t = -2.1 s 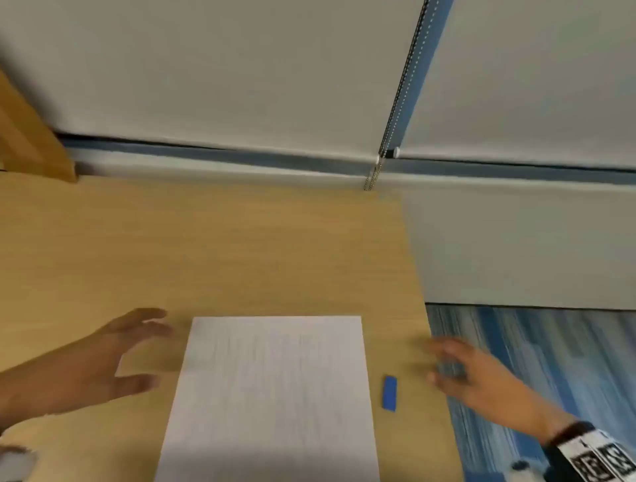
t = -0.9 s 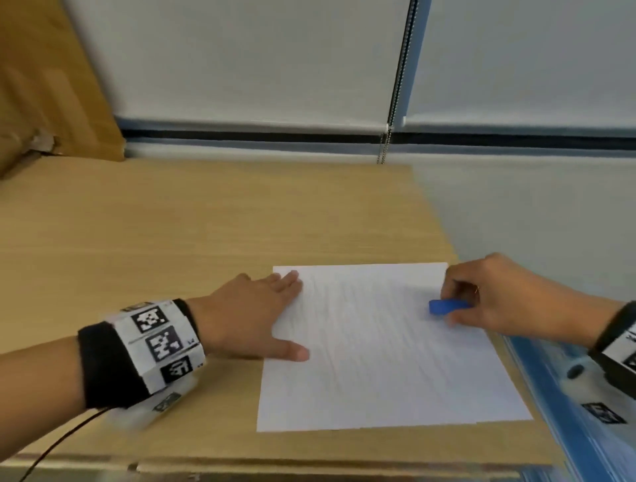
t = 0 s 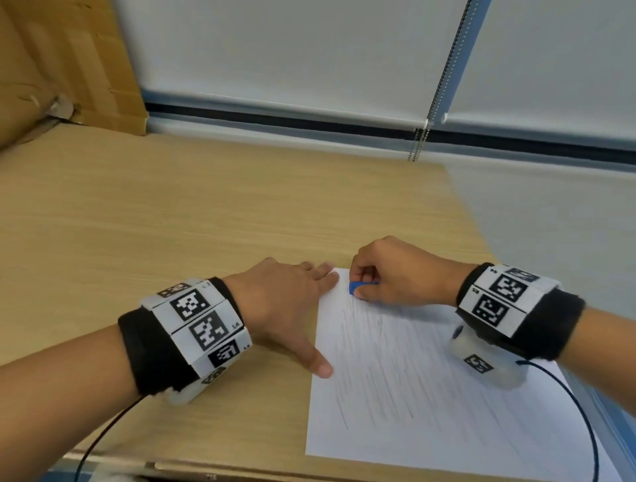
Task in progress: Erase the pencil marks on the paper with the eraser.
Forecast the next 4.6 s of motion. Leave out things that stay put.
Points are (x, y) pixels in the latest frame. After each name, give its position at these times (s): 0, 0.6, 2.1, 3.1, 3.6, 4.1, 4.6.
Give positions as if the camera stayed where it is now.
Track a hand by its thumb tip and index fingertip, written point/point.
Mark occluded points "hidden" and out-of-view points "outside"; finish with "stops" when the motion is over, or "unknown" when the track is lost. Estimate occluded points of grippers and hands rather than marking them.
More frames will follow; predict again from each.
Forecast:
blue eraser: (361, 287) (358, 288) (358, 292) (350, 312) (358, 297) (364, 298) (357, 317)
right hand: (353, 289)/(355, 287) (352, 289)/(353, 286) (355, 294)/(359, 294) (346, 316)/(348, 314) (355, 301)/(358, 301) (359, 302)/(360, 302) (352, 317)/(355, 314)

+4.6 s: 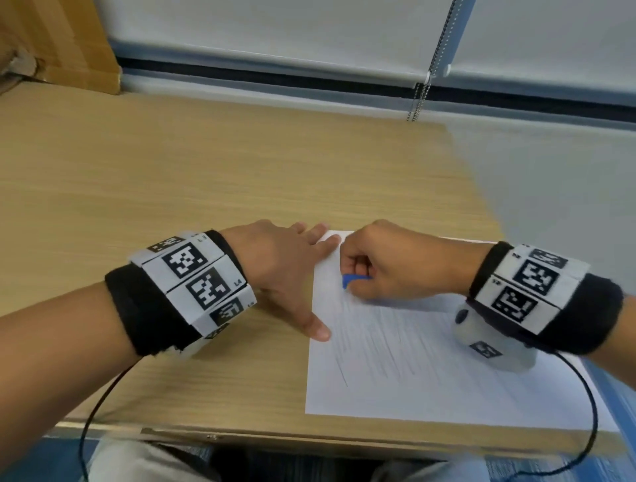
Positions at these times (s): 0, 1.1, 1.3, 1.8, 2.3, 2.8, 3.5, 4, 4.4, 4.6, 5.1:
blue eraser: (355, 280) (370, 259) (369, 263) (359, 260) (352, 267) (342, 312) (341, 333) (341, 360) (342, 352) (347, 377) (346, 351)
left hand: (323, 340)/(340, 234) (323, 341)/(339, 234) (336, 356)/(342, 253) (328, 368)/(340, 247) (321, 377)/(341, 248) (320, 378)/(343, 259) (318, 379)/(340, 260) (317, 381)/(335, 253) (319, 380)/(334, 248) stops
right hand: (351, 280)/(353, 277) (366, 263)/(366, 263) (367, 263)/(366, 263) (355, 259)/(356, 260) (343, 269)/(349, 269) (335, 317)/(336, 314) (333, 343)/(329, 337) (331, 372)/(331, 362) (334, 360)/(333, 356) (337, 383)/(337, 373) (336, 361)/(337, 356)

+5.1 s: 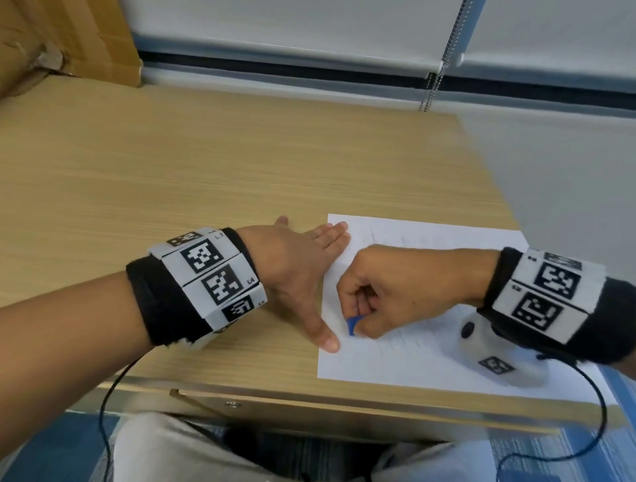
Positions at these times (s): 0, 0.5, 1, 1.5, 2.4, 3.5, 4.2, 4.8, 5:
blue eraser: (358, 323) (352, 308) (363, 309) (363, 288) (358, 271) (362, 281) (366, 229) (379, 226) (378, 227)
right hand: (348, 332)/(350, 328) (346, 310)/(350, 304) (356, 320)/(355, 312) (358, 300)/(360, 292) (359, 276)/(361, 272) (359, 286)/(362, 283) (366, 235)/(369, 233) (376, 233)/(380, 231) (374, 231)/(378, 229)

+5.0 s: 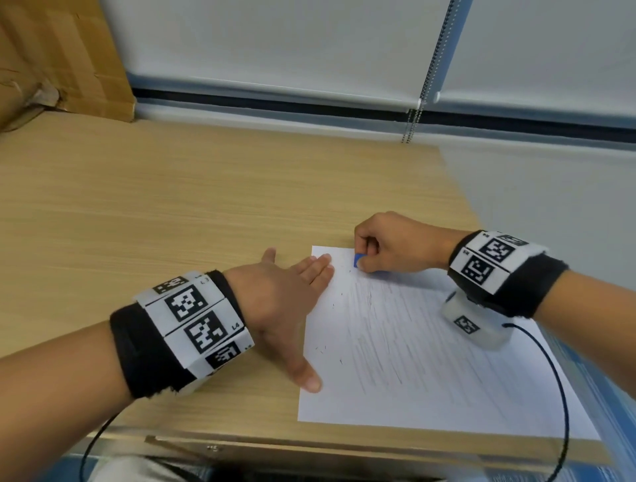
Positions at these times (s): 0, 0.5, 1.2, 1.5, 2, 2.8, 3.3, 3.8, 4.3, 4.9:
blue eraser: (361, 259) (361, 259) (347, 272) (353, 271) (368, 262) (357, 294) (357, 296) (350, 282) (359, 348) (356, 345)
left hand: (317, 389)/(332, 263) (333, 343)/(335, 252) (329, 353)/(343, 254) (327, 352)/(343, 251) (329, 352)/(341, 249) (328, 353)/(342, 250) (328, 353)/(341, 251) (329, 351)/(345, 253) (327, 351)/(339, 250) (326, 352)/(339, 250)
right hand: (357, 263)/(361, 261) (357, 263)/(362, 261) (346, 276)/(349, 275) (350, 276)/(355, 275) (364, 263)/(373, 266) (355, 292)/(363, 291) (351, 304)/(356, 302) (345, 289)/(349, 285) (352, 350)/(355, 343) (348, 347)/(353, 342)

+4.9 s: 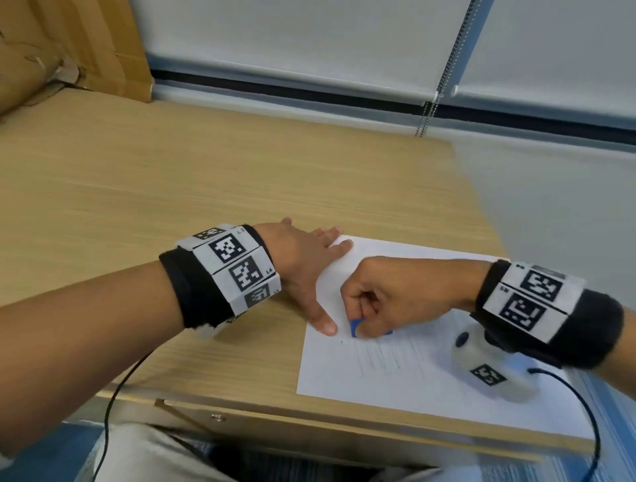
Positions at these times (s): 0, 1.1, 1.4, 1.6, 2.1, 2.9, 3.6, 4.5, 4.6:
blue eraser: (361, 327) (357, 309) (359, 343) (349, 346) (360, 329) (354, 320) (349, 292) (355, 288) (383, 310)
left hand: (331, 333)/(347, 237) (342, 358)/(361, 280) (334, 379)/(356, 270) (330, 377)/(354, 266) (331, 372)/(351, 257) (328, 379)/(354, 260) (328, 384)/(355, 258) (327, 381)/(331, 248) (326, 380)/(331, 248)
right hand: (352, 328)/(358, 324) (349, 314)/(355, 310) (351, 345)/(354, 343) (339, 349)/(345, 345) (353, 336)/(356, 331) (349, 318)/(356, 316) (349, 294)/(357, 291) (350, 289)/(356, 286) (373, 313)/(378, 307)

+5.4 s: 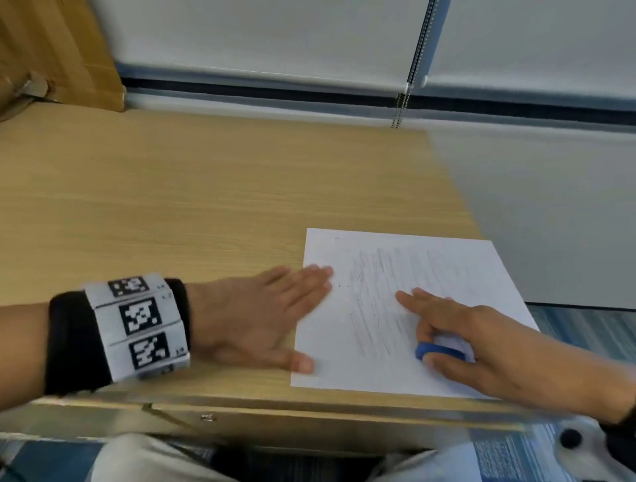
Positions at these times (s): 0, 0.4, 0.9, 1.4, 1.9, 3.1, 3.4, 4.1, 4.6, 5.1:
blue eraser: (440, 352) (441, 352) (443, 351) (442, 350) (421, 324) (345, 238) (342, 241) (349, 237) (347, 252) (352, 241)
left hand: (315, 369)/(332, 280) (331, 345)/(332, 265) (354, 295)/(344, 233) (334, 296)/(317, 235) (329, 285)/(329, 233) (327, 294)/(333, 240) (325, 293)/(337, 233) (323, 290)/(333, 228) (325, 290)/(336, 229) (327, 310)/(339, 234)
right hand: (422, 355)/(404, 323) (422, 357)/(404, 332) (419, 357)/(414, 350) (423, 358)/(412, 346) (411, 334)/(418, 332) (338, 241)/(344, 241) (338, 243)/(342, 242) (345, 238)/(350, 236) (341, 252)/(343, 250) (346, 242)/(351, 240)

